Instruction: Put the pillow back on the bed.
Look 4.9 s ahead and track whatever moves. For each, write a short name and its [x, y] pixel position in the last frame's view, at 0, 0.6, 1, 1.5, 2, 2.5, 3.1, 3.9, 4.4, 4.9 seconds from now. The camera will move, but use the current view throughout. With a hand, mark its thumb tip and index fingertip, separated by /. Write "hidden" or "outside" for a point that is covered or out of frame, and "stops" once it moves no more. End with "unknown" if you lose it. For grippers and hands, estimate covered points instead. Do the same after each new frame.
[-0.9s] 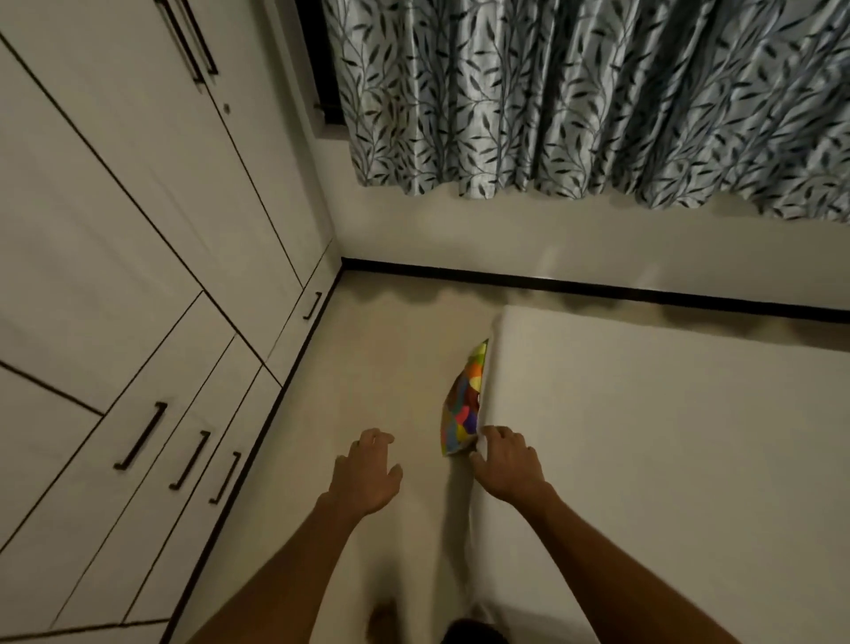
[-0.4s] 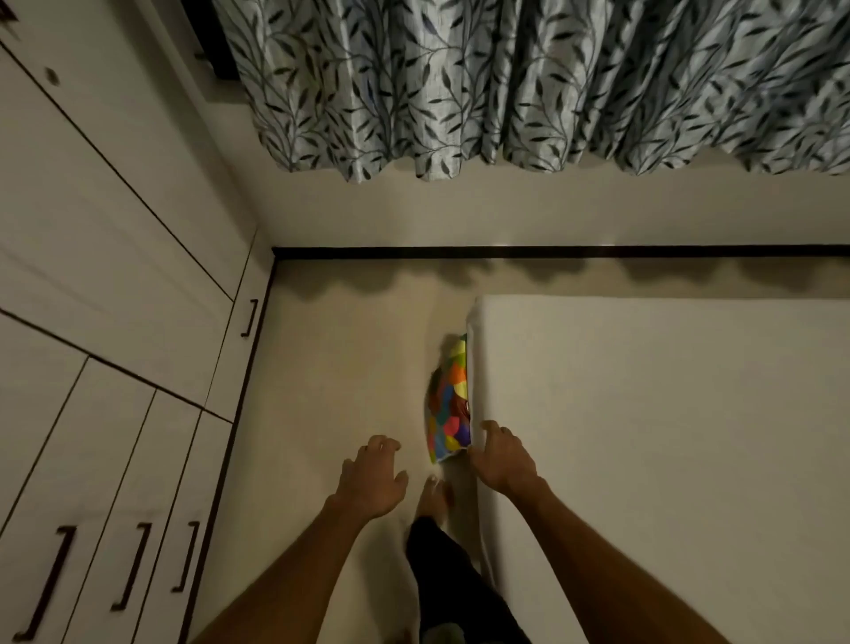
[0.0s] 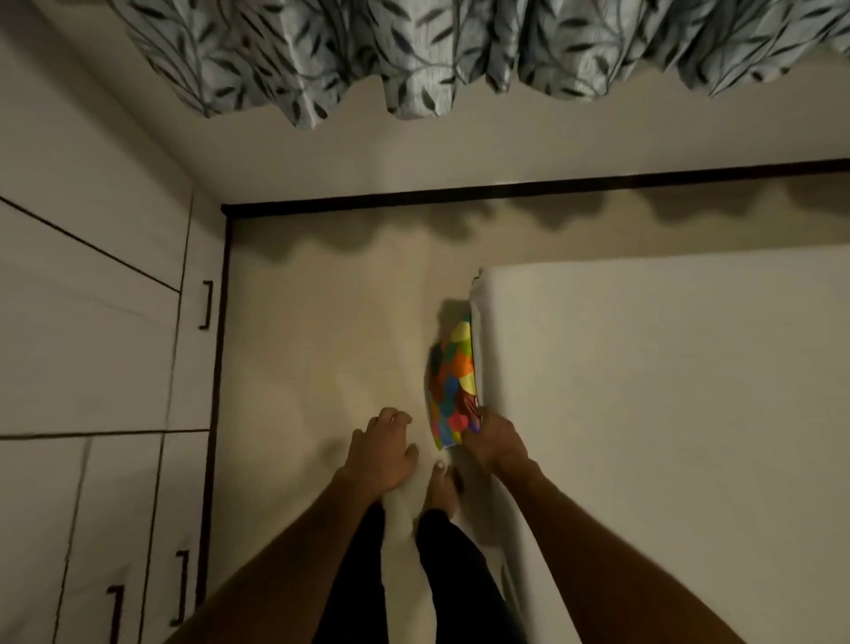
multicolored scallop-pattern pillow: [454, 385] [453, 378] [449, 380] [435, 369] [481, 315] [788, 497] outside outside outside outside
left hand: [415, 444]/[410, 418] [425, 412]/[420, 402] [417, 414]/[416, 405] [399, 395]/[398, 394] [411, 326]/[427, 355] [691, 558]/[707, 546] outside outside outside outside
right hand: [455, 431]/[472, 418] [449, 391]/[475, 380] [436, 381]/[467, 375] [440, 371]/[455, 366] [468, 364]/[494, 355] outside unknown

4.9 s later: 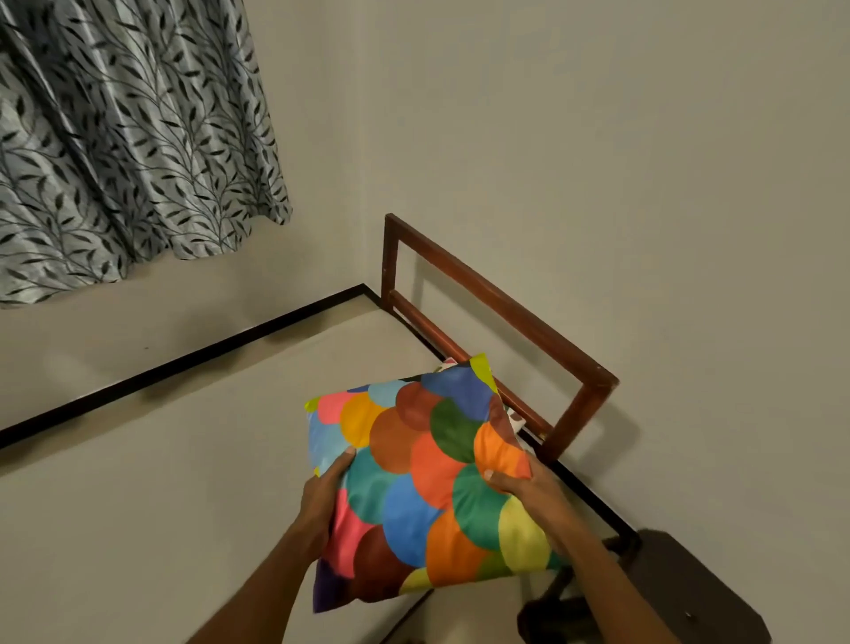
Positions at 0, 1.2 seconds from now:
multicolored scallop-pattern pillow: [425, 485] [406, 341]
left hand: [357, 452]/[358, 464] [393, 338]/[372, 347]
right hand: [483, 483]/[492, 461] [435, 333]/[435, 328]

